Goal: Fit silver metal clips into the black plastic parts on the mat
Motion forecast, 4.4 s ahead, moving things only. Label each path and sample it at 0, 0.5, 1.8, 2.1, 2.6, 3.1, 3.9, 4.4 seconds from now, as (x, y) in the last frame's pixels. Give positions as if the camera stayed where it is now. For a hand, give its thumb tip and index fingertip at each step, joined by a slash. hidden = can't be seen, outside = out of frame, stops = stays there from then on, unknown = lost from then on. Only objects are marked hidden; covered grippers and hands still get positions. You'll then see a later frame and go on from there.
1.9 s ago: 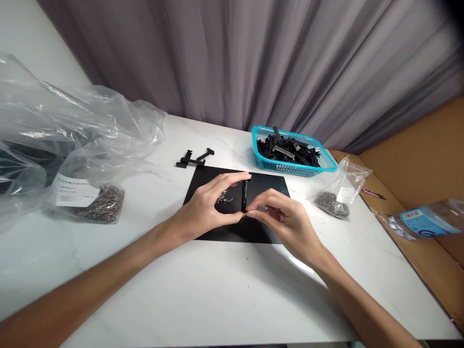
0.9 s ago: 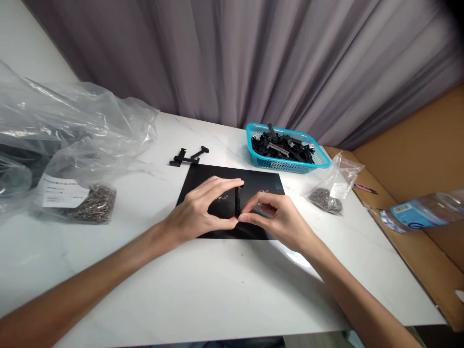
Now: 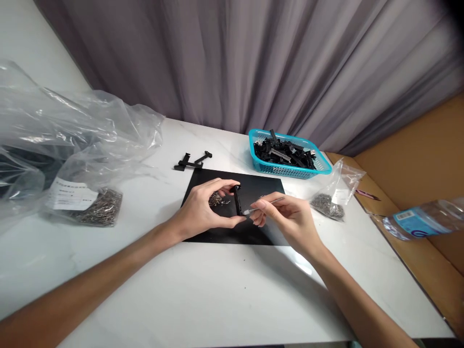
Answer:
black plastic part: (202, 159) (202, 159) (202, 159) (202, 159) (202, 159) (202, 159) (201, 164) (211, 167)
thin white-tipped stick tool: (256, 209) (252, 211) hidden hidden (247, 213) (251, 211) (257, 219) (252, 217)
left hand: (241, 216)/(241, 187) (238, 218)/(238, 188) (200, 177)/(204, 174) (205, 178)/(211, 173) (222, 204)/(226, 192) (224, 202)/(229, 187) (207, 168)/(204, 166) (217, 168)/(203, 170)
right hand: (258, 204)/(253, 211) (257, 204)/(250, 214) (267, 175)/(260, 173) (231, 215)/(224, 206) (240, 211)/(234, 204) (246, 208)/(240, 201) (246, 214)/(241, 198) (247, 201)/(245, 205)

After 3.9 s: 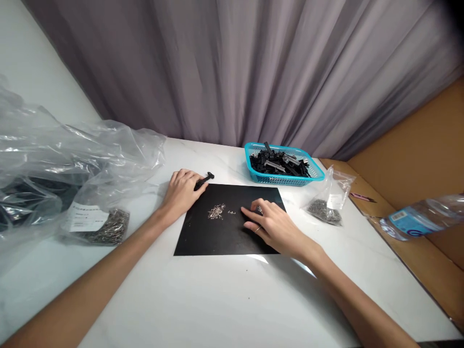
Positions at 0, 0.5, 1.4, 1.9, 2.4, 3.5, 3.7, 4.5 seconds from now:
black plastic part: (204, 181) (213, 185) (229, 202) (234, 206) (241, 212) stops
left hand: (209, 183)/(207, 181) (218, 184)/(205, 187) (237, 202)/(235, 198) (233, 195)/(237, 201) (242, 226)/(244, 199) (245, 227)/(244, 197) (245, 229)/(244, 194) (238, 224)/(247, 197)
right hand: (248, 225)/(242, 210) (248, 212)/(246, 216) (251, 215)/(245, 211) (253, 211)/(246, 212) (251, 217)/(251, 215) (263, 215)/(256, 217) (258, 214)/(253, 218) (245, 228)/(243, 228)

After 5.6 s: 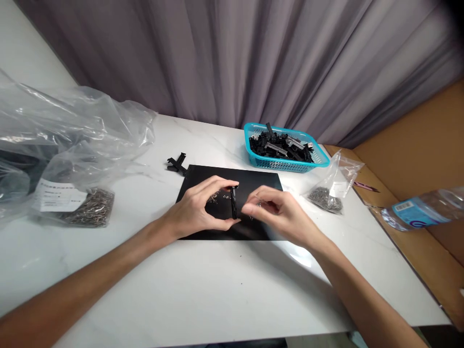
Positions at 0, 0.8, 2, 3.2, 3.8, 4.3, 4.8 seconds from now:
black plastic part: (233, 203) (231, 196) (227, 192) (231, 200) (244, 209) (247, 215) (248, 217)
small silver metal clip: (250, 218) (250, 218) hidden (253, 209) (254, 203) (258, 201) (254, 199)
left hand: (234, 215)/(241, 187) (234, 213)/(235, 181) (234, 209)/(231, 178) (236, 217)/(238, 186) (248, 233)/(245, 186) (251, 238)/(249, 195) (249, 239)/(250, 196)
right hand: (245, 207)/(245, 216) (257, 195)/(250, 205) (258, 222)/(249, 211) (256, 206)/(253, 210) (258, 203)/(258, 202) (263, 203)/(262, 205) (260, 201)/(258, 203)

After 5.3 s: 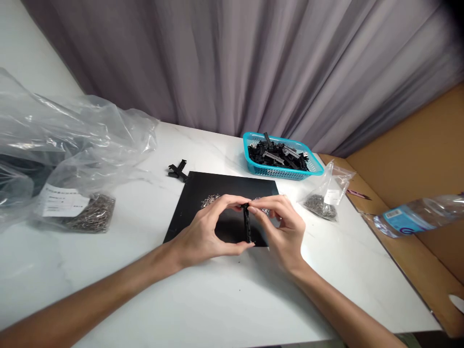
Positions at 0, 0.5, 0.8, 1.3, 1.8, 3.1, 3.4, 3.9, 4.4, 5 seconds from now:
black plastic part: (246, 223) (248, 224) (245, 221) (246, 222) (244, 225) (243, 222) (236, 205) (239, 205) (234, 202) (247, 221)
thin white-tipped stick tool: hidden (272, 231) (272, 230) hidden hidden (262, 206) (267, 206) (262, 215) hidden hidden
left hand: (249, 244)/(249, 202) (249, 242)/(251, 204) (247, 240)/(247, 202) (247, 244)/(247, 203) (246, 245)/(249, 209) (243, 246)/(246, 207) (241, 224)/(244, 199) (245, 225)/(245, 226) (245, 221)/(244, 220) (251, 244)/(242, 195)
right hand: (256, 207)/(253, 208) (258, 212)/(250, 209) (257, 212)/(244, 206) (254, 202)/(251, 198) (246, 207)/(245, 202) (263, 202)/(256, 210) (269, 198)/(261, 210) (264, 200)/(256, 219) (261, 208)/(254, 212) (264, 202)/(261, 207)

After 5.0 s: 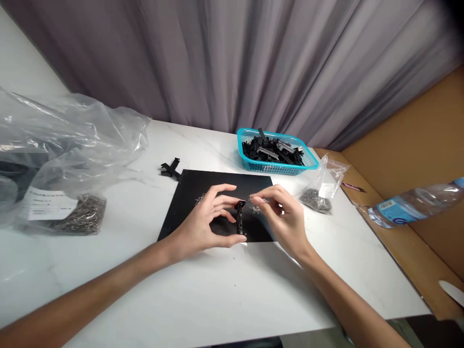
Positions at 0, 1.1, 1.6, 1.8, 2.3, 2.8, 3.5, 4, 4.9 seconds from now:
black plastic part: (240, 218) (240, 220) (242, 219) (241, 218) (239, 216) (241, 218) (243, 229) (242, 222) (243, 221)
left hand: (244, 241)/(236, 193) (247, 243)/(237, 197) (247, 243)/(237, 195) (247, 242)/(237, 197) (243, 239)/(225, 203) (245, 240)/(227, 205) (244, 250)/(236, 215) (243, 246)/(233, 208) (245, 247)/(231, 208)
right hand: (257, 199)/(254, 204) (252, 209)/(243, 207) (253, 208)/(245, 204) (254, 207)/(245, 203) (247, 200)/(243, 204) (252, 206)/(245, 207) (254, 215)/(251, 219) (252, 208)/(249, 211) (254, 207)/(249, 208)

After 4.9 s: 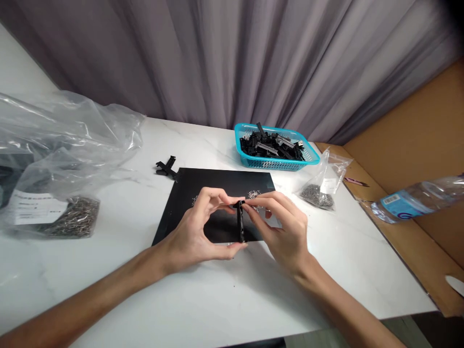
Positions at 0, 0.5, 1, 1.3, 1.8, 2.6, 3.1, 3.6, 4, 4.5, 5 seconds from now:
black plastic part: (241, 221) (234, 213) (222, 201) (222, 195) (232, 207) (239, 217) stops
thin white-tipped stick tool: hidden hidden hidden hidden hidden hidden (251, 211) (254, 213) (256, 215) (250, 223) hidden
left hand: (243, 247)/(227, 208) (233, 234)/(232, 196) (222, 220)/(227, 187) (224, 213)/(224, 180) (234, 231)/(233, 189) (240, 241)/(242, 199) (240, 240)/(241, 199) (240, 238)/(244, 198) (244, 245)/(244, 198) stops
right hand: (252, 207)/(246, 207) (255, 198)/(248, 202) (244, 207)/(237, 196) (233, 210)/(231, 202) (250, 200)/(243, 199) (250, 202)/(245, 204) (250, 205)/(243, 207) (249, 204)/(246, 205) (251, 204)/(245, 205) (252, 208)/(243, 206) (252, 199)/(246, 203)

